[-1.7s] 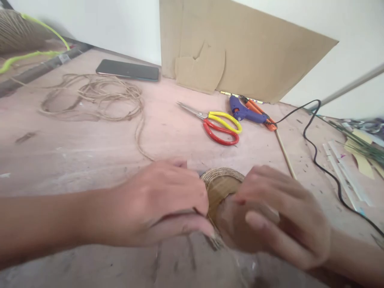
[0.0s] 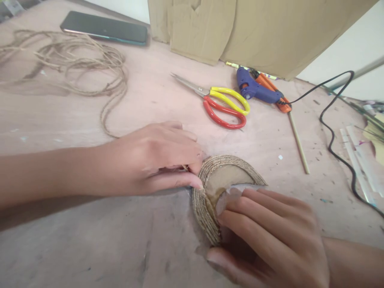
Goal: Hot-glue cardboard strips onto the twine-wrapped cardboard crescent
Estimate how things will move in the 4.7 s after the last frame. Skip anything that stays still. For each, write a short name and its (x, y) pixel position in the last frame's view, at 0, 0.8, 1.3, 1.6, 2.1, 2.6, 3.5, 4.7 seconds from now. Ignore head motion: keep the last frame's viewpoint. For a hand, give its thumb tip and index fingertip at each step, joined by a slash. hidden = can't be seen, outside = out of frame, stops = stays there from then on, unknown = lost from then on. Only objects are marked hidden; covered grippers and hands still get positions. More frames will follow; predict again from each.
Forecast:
twine-wrapped cardboard crescent: (209, 181) (202, 179) (202, 175) (202, 176) (202, 180) (201, 183) (201, 191) (202, 194)
long jute twine: (88, 66) (88, 68) (94, 62) (100, 63) (104, 63) (106, 64) (102, 64) (100, 64)
left hand: (206, 185)/(185, 185) (198, 172)/(183, 177) (194, 177)/(178, 184) (193, 179)/(182, 185) (194, 187)/(182, 196) (202, 185)/(176, 186) (203, 192)/(182, 201) (196, 183)/(179, 197)
right hand: (208, 245)/(224, 232) (217, 230)/(219, 223) (233, 212)/(228, 211) (236, 211)/(231, 215) (231, 212)/(225, 197) (231, 209)/(224, 205) (229, 221)/(222, 214) (235, 215)/(217, 215)

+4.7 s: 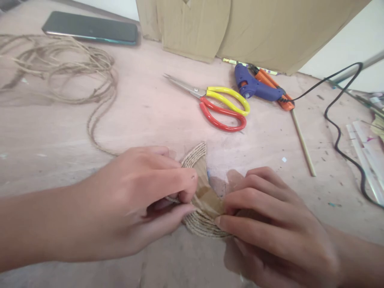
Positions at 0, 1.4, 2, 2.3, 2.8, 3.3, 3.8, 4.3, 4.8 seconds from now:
twine-wrapped cardboard crescent: (202, 206) (202, 215) (200, 217) (200, 217) (199, 219) (202, 221) (207, 218) (219, 219) (217, 219)
long jute twine: (76, 71) (71, 73) (72, 74) (73, 72) (72, 72) (68, 71) (58, 69) (64, 71) (68, 70)
left hand: (194, 196)/(176, 213) (194, 195)/(172, 213) (199, 193)/(178, 210) (196, 194)/(181, 210) (194, 194)/(181, 210) (194, 194)/(180, 212) (194, 192)/(179, 204) (208, 228)/(191, 234) unknown
right hand: (238, 227)/(218, 230) (233, 233)/(214, 229) (231, 241)/(206, 230) (229, 249)/(204, 233) (228, 241)/(201, 227) (230, 242)/(217, 238) (229, 237)/(224, 231) (221, 225)/(224, 221) (226, 226)/(227, 223)

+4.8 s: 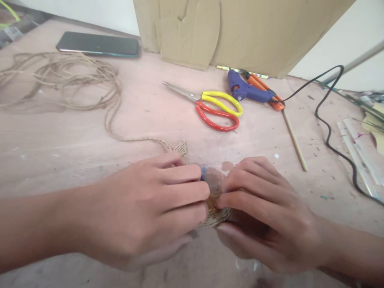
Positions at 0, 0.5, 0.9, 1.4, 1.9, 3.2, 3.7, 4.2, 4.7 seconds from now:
twine-wrapped cardboard crescent: (212, 211) (212, 211) (212, 210) (208, 204) (208, 202) (207, 209) (217, 193) (199, 218) (196, 233)
long jute twine: (83, 82) (82, 82) (77, 80) (78, 78) (80, 79) (81, 81) (77, 80) (73, 79) (59, 77)
right hand: (221, 217)/(221, 213) (219, 221)/(223, 214) (218, 224)/(220, 215) (223, 231)/(238, 218) (216, 216)/(216, 210) (216, 222)/(216, 219) (232, 206)/(224, 201) (248, 216)/(240, 205) (244, 119)/(231, 104)

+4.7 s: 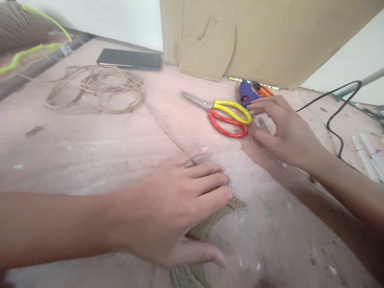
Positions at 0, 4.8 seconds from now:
blue hot glue gun: (248, 94) (289, 130)
twine-wrapped cardboard crescent: (205, 226) (197, 213)
left hand: (244, 269)/(221, 210) (179, 206)/(208, 209)
right hand: (253, 127)/(242, 112) (287, 137)/(282, 133)

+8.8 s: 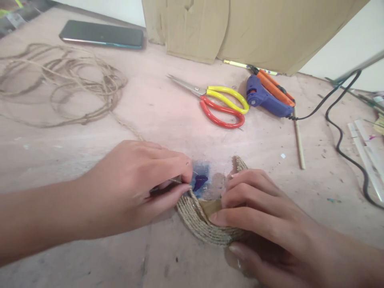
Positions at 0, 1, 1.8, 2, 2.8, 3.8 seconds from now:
long jute twine: (81, 86) (75, 85) (76, 84) (76, 84) stops
left hand: (188, 179)/(182, 190) (183, 183)/(178, 194) (187, 180)/(176, 191) (189, 179)/(176, 192) (181, 187)/(174, 198) (185, 190)/(181, 198)
right hand: (230, 236)/(212, 227) (235, 242)/(206, 227) (224, 244)/(199, 214) (223, 247)/(197, 214) (232, 234)/(196, 211) (233, 234)/(197, 210)

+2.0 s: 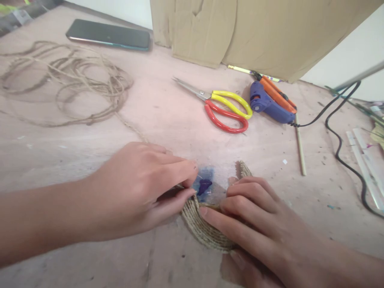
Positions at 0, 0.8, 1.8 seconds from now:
left hand: (194, 183)/(181, 195) (186, 191)/(179, 202) (190, 194)/(185, 201)
right hand: (227, 252)/(201, 218) (235, 239)/(200, 215) (236, 239)/(201, 214)

